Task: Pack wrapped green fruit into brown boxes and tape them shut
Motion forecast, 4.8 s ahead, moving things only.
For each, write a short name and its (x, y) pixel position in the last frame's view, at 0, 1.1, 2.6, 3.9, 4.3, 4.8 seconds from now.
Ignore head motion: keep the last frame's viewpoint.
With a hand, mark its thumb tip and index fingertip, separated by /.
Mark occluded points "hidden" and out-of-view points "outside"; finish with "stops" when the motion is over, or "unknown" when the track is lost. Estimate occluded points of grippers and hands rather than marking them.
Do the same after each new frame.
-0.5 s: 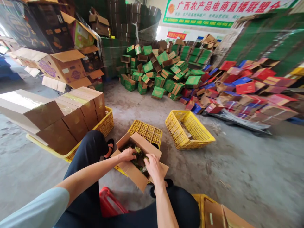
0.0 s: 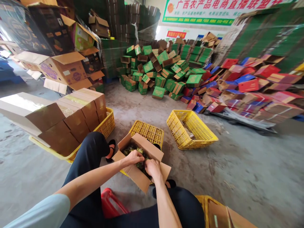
right hand: (149, 166)/(146, 166) (145, 170)/(145, 156) (146, 169)/(145, 164) (153, 163)/(153, 162) (154, 159)/(153, 157) (156, 160)/(155, 157)

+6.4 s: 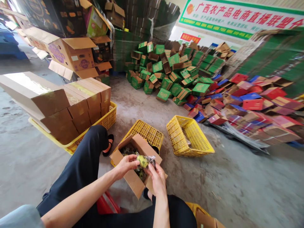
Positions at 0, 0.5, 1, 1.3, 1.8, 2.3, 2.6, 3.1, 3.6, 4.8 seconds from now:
left hand: (141, 162)/(142, 159) (140, 161)/(141, 158) (142, 163)/(145, 159) (142, 161)/(142, 155) (143, 167)/(144, 158) (144, 167)/(145, 162) (143, 165)/(144, 167) (142, 163)/(144, 158) (143, 165)/(144, 157) (141, 165)/(140, 150)
right hand: (149, 163)/(148, 159) (152, 161)/(148, 159) (153, 162)/(151, 159) (152, 161)/(152, 155) (149, 163)/(148, 160) (151, 162)/(151, 160) (152, 162)/(152, 162) (152, 161)/(152, 163) (152, 161)/(151, 161) (150, 161)/(150, 157)

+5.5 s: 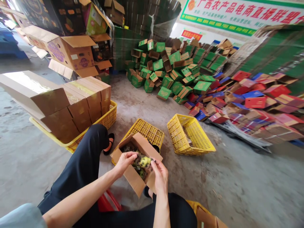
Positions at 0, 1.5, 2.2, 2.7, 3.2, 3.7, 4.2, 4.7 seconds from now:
green fruit in clear wrapper: (145, 162) (152, 166) (150, 166) (151, 166) (150, 168) (150, 171) (150, 171) hidden
left hand: (138, 155)/(139, 155) (142, 168)/(143, 170) unknown

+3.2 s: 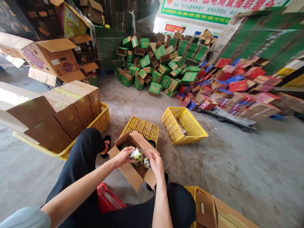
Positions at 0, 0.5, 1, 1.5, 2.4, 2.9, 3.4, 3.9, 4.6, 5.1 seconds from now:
green fruit in clear wrapper: (137, 155) (141, 157) (141, 156) (140, 159) (143, 144) (139, 137) (136, 139) (136, 140) hidden hidden
yellow and black tape dispenser: (152, 143) (152, 143) (152, 143) (152, 143) (146, 140) (156, 133) (152, 140) (153, 145) (158, 142) (150, 135)
left hand: (137, 150)/(136, 152) (138, 153)/(139, 150) (138, 156)/(138, 152) (139, 155)/(140, 151) (145, 133)/(147, 139) (140, 122)/(144, 129) (144, 131)/(145, 134) (144, 132)/(143, 134) (143, 131)/(144, 133) (141, 131)/(140, 135)
right hand: (148, 152)/(147, 151) (146, 152)/(146, 153) (147, 152)/(147, 153) (142, 155)/(142, 151) (144, 144)/(147, 143) (157, 131)/(155, 137) (153, 140)/(154, 144) (153, 145)/(155, 147) (157, 141)/(163, 143) (149, 132)/(153, 137)

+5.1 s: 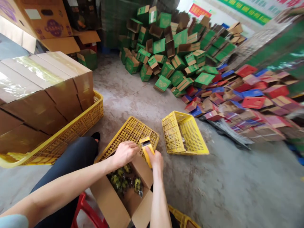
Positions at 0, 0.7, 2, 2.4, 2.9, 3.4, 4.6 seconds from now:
green fruit in clear wrapper: hidden (127, 161) (127, 159) (132, 159) (131, 160) (133, 160) (134, 157)
left hand: (136, 148)/(135, 153) (141, 150)/(142, 150) (139, 138)/(139, 141) (136, 134)/(138, 141) (133, 133)/(138, 142) (142, 143)/(139, 136) (142, 144)/(141, 138)
right hand: (147, 147)/(150, 153) (142, 149)/(144, 151) (159, 161)/(158, 167) (141, 160)/(139, 158) (137, 156)/(137, 154) (139, 154)/(139, 152) (140, 157)/(139, 152)

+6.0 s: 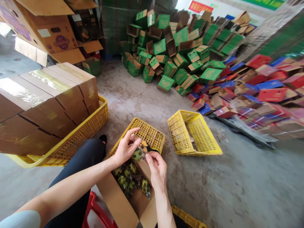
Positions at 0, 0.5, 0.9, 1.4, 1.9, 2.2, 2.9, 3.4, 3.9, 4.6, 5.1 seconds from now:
green fruit in clear wrapper: (138, 154) (145, 153) (145, 155) (145, 152) (145, 151) (148, 151) (144, 153) (149, 163) (146, 161) (150, 160) (162, 169)
left hand: (140, 140)/(139, 129) (141, 136)/(143, 133) (146, 148)/(144, 149) (146, 143)/(142, 148) (143, 143)/(141, 140) (142, 139)/(144, 143) (145, 144)/(145, 147) (150, 151)/(151, 143) (148, 155)/(149, 154) (148, 154)/(148, 154) (142, 169)/(139, 171)
right hand: (147, 154)/(147, 156) (151, 157)/(151, 161) (152, 159)/(152, 162) (150, 158)/(151, 160) (151, 159)/(150, 161) (152, 161)/(151, 162) (165, 161)/(175, 150) (158, 156)/(157, 151) (152, 156)/(151, 156) (155, 155)/(151, 154) (168, 160)/(164, 163)

